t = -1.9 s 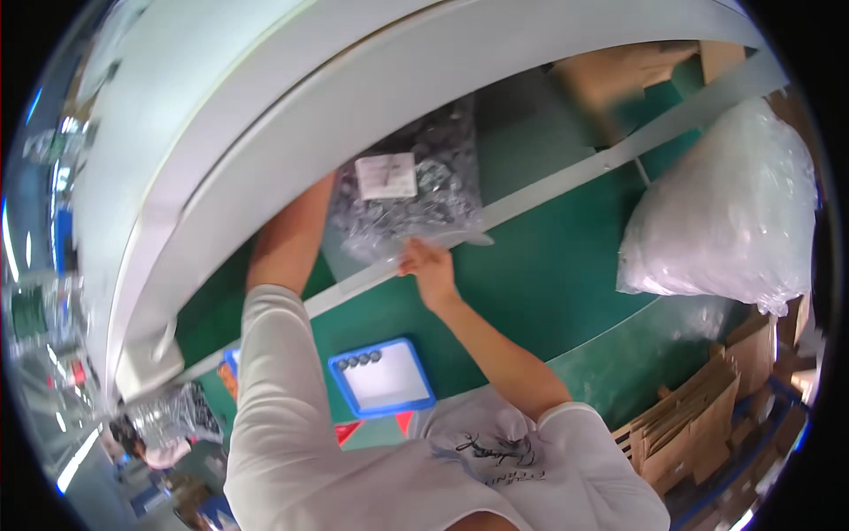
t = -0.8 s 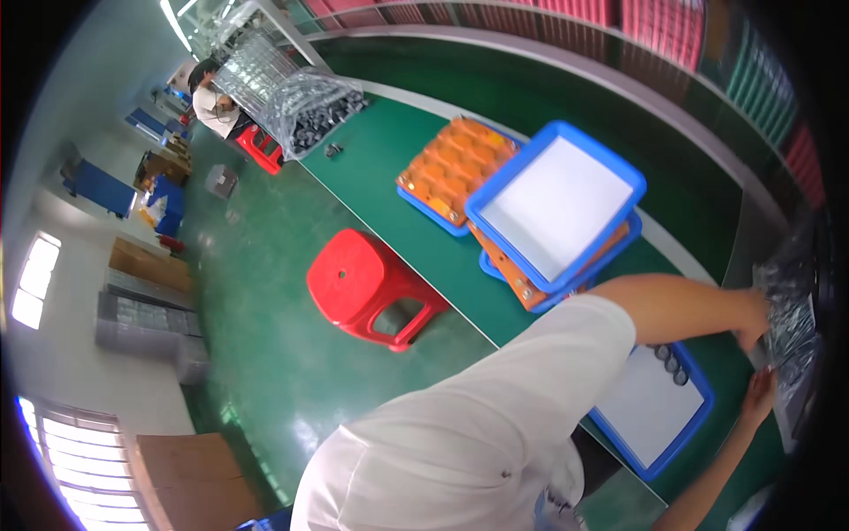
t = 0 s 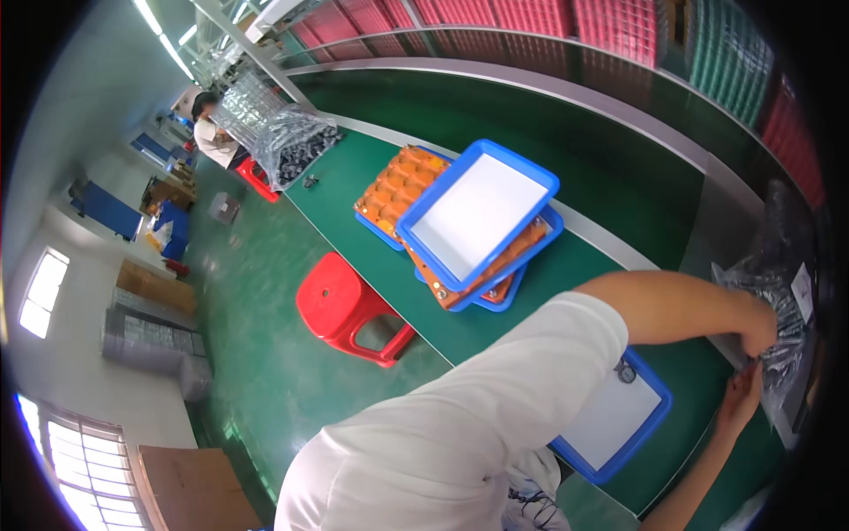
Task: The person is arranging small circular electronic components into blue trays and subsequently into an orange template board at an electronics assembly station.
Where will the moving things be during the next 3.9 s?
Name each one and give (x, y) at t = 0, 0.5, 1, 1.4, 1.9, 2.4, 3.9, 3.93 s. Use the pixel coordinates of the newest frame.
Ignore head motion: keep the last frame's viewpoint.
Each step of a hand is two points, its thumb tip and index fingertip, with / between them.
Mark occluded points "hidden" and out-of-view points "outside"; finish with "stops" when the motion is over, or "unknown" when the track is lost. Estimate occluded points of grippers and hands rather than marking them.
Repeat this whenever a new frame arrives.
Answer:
clear plastic bag of components: (783, 305) (769, 305) (756, 348) (754, 345) (749, 352) (749, 357) (744, 330) (743, 330)
left hand: (752, 354)/(753, 349) (748, 355)/(747, 343) (744, 357)/(744, 346) (732, 333)/(733, 323) (730, 350)/(732, 339) (733, 339)/(731, 333) (798, 295)/(794, 286) (800, 292)/(797, 284)
right hand: (760, 370)/(754, 364) (753, 358)/(750, 355) (749, 361)/(734, 368) (746, 357)/(732, 357) (743, 367)/(731, 368) (745, 361)/(730, 359) (708, 383)/(696, 379) (704, 384)/(692, 380)

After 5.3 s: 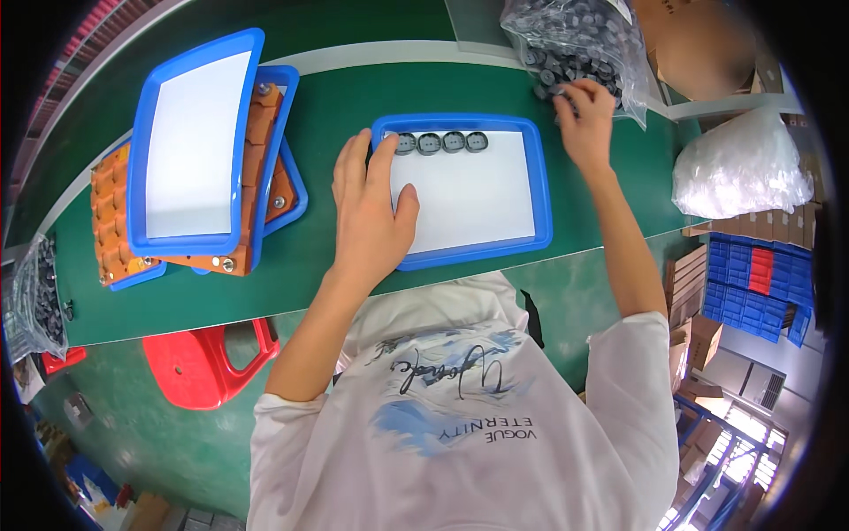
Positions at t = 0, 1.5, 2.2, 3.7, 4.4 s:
small round gray component: hidden (507, 141) (489, 138) stops
small round gray component: hidden hidden (513, 77) (396, 167) (399, 161)
small round gray component: hidden hidden (566, 158) (419, 164) (419, 160)
left hand: (395, 190)/(388, 142) (442, 157)/(460, 115) (498, 80)/(493, 71) (386, 187)/(388, 171) (381, 183)/(384, 171)
right hand: (553, 101)/(557, 86) (501, 151)/(501, 138) (570, 162)/(562, 144) (427, 184)/(423, 176) (425, 185)/(426, 174)

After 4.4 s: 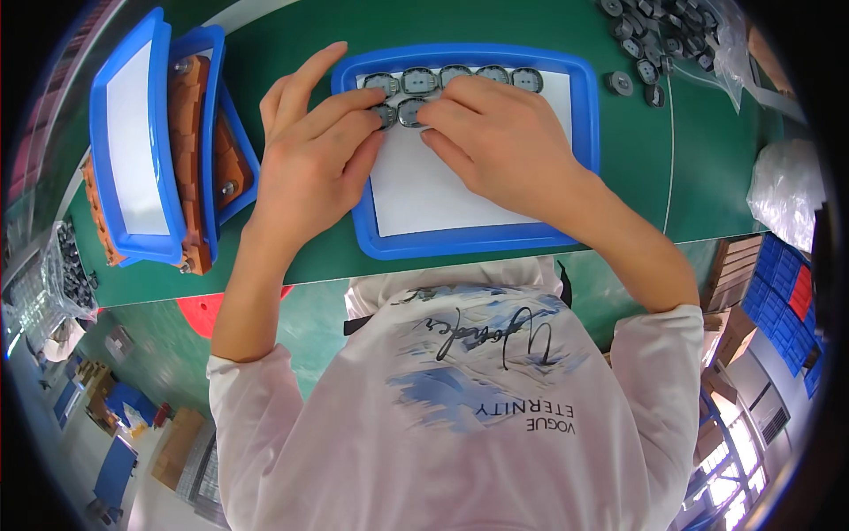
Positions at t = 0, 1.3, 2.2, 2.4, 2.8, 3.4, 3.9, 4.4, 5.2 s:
small round gray component: hidden (645, 85) outside (492, 123) (466, 112) (462, 109) stops
small round gray component: hidden (648, 110) (637, 151) (638, 152) (653, 140) (550, 83) stops
small round gray component: hidden hidden (645, 126) (645, 126) (645, 126) hidden hidden (628, 121) (487, 109)
left hand: (372, 136)/(373, 123) (614, 90)/(612, 66) (450, 10)/outside (443, 131)/(455, 120) (431, 130)/(441, 122) (425, 131)/(439, 122) (397, 130)/(404, 97) (372, 136)/(380, 101) (415, 133)/(432, 70)
right hand: (433, 137)/(432, 124) (637, 114)/(644, 100) (633, 166)/(637, 150) (638, 168)/(641, 156) (645, 154)/(652, 148) (557, 105)/(558, 95) (629, 140)/(630, 116) (627, 137)/(633, 120) (504, 130)/(499, 124)

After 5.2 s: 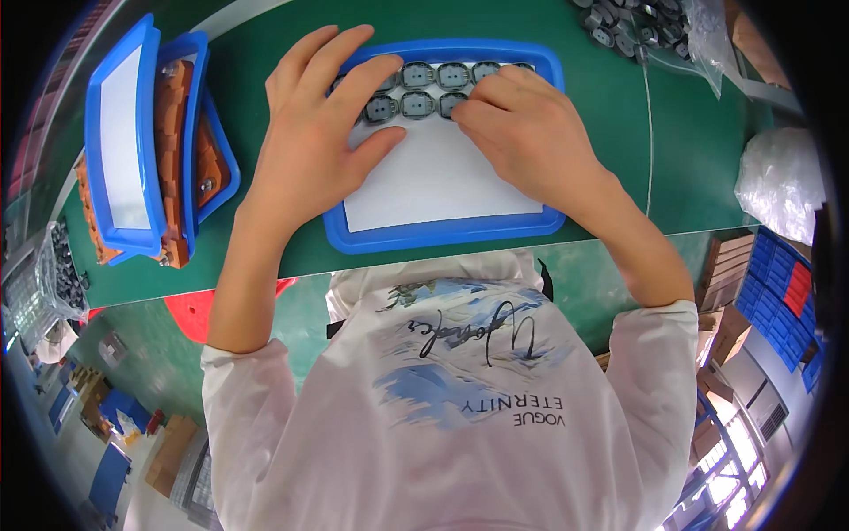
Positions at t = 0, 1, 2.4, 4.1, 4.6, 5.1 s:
small round gray component: hidden (627, 80) (512, 109) (520, 99) stops
small round gray component: hidden hidden (371, 18) (371, 18) (349, 40) (342, 23)
small round gray component: hidden hidden (640, 121) (640, 121) (615, 133) (636, 139)
left hand: (382, 131)/(393, 68) (562, 1)/outside (460, 133)/(473, 116) unknown
right hand: (471, 124)/(464, 119) (638, 88)/(646, 78) (537, 140)/(532, 129) unknown

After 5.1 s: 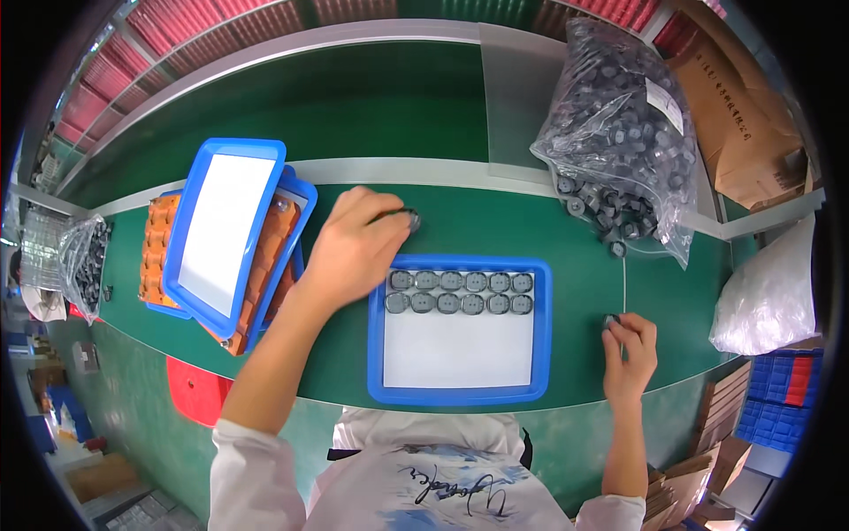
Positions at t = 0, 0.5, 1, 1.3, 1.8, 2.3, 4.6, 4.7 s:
small round gray component: (410, 220) (400, 330) (403, 326) (405, 323) stops
small round gray component: (612, 323) (425, 330) (428, 326) (429, 323) stops
small round gray component: hidden hidden hidden hidden (355, 296) (359, 359) (411, 339) (411, 339)
small round gray component: hidden hidden hidden (616, 248) (591, 304) (588, 320) (435, 338) (435, 338)
small round gray component: hidden hidden hidden hidden (567, 238) (567, 238) (437, 209) (429, 210)
small round gray component: hidden hidden hidden hidden (587, 270) (587, 270) (583, 305) (580, 304)
left hand: (401, 237)/(405, 230) (394, 349)/(402, 337) (483, 301)/(494, 280) (564, 215)/(562, 203) (345, 290)/(347, 284) (358, 365)/(353, 341) (431, 223)/(437, 213) (427, 225)/(431, 215)
right hand: (608, 331)/(613, 322) (441, 355)/(430, 341) (592, 266)/(601, 248) (600, 245)/(616, 235) (585, 305)/(592, 292) (597, 337)/(597, 327) (589, 318)/(589, 305) (589, 317)/(589, 306)

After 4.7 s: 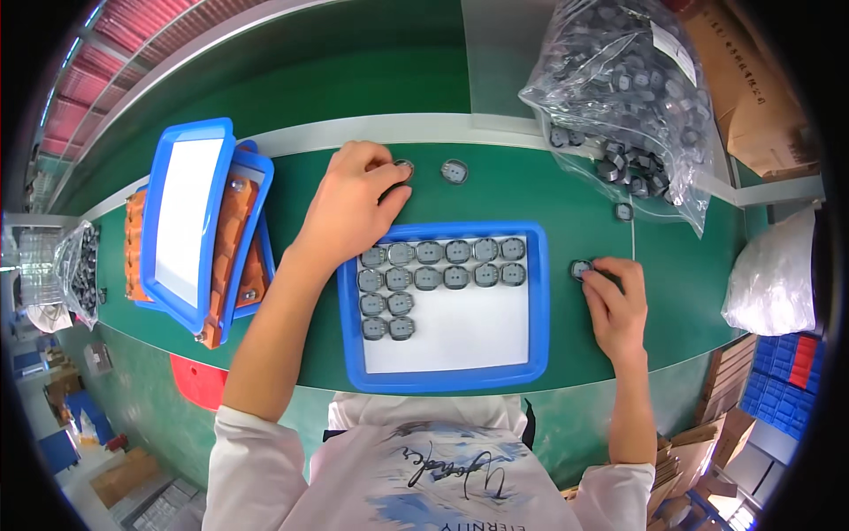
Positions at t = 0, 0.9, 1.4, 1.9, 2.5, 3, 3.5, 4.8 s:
small round gray component: (403, 170) (391, 354) (392, 343) stops
small round gray component: (580, 269) (415, 350) (419, 341) stops
small round gray component: (454, 171) (454, 171) (457, 167) (594, 274) (497, 310) (454, 297) hidden (444, 290)
left hand: (400, 188)/(404, 175) (385, 374)/(384, 362) (364, 346)/(353, 302) (397, 358)/(365, 270) (408, 364)/(368, 262) (402, 356)/(365, 265) (397, 346)/(370, 265) (420, 354)/(431, 263)
right hand: (590, 284)/(590, 272) (440, 369)/(430, 361) (453, 173)/(457, 152) (600, 261)/(606, 265) (501, 327)/(506, 321) (466, 317)/(462, 308) (451, 315)/(441, 302) (503, 290)/(498, 273)

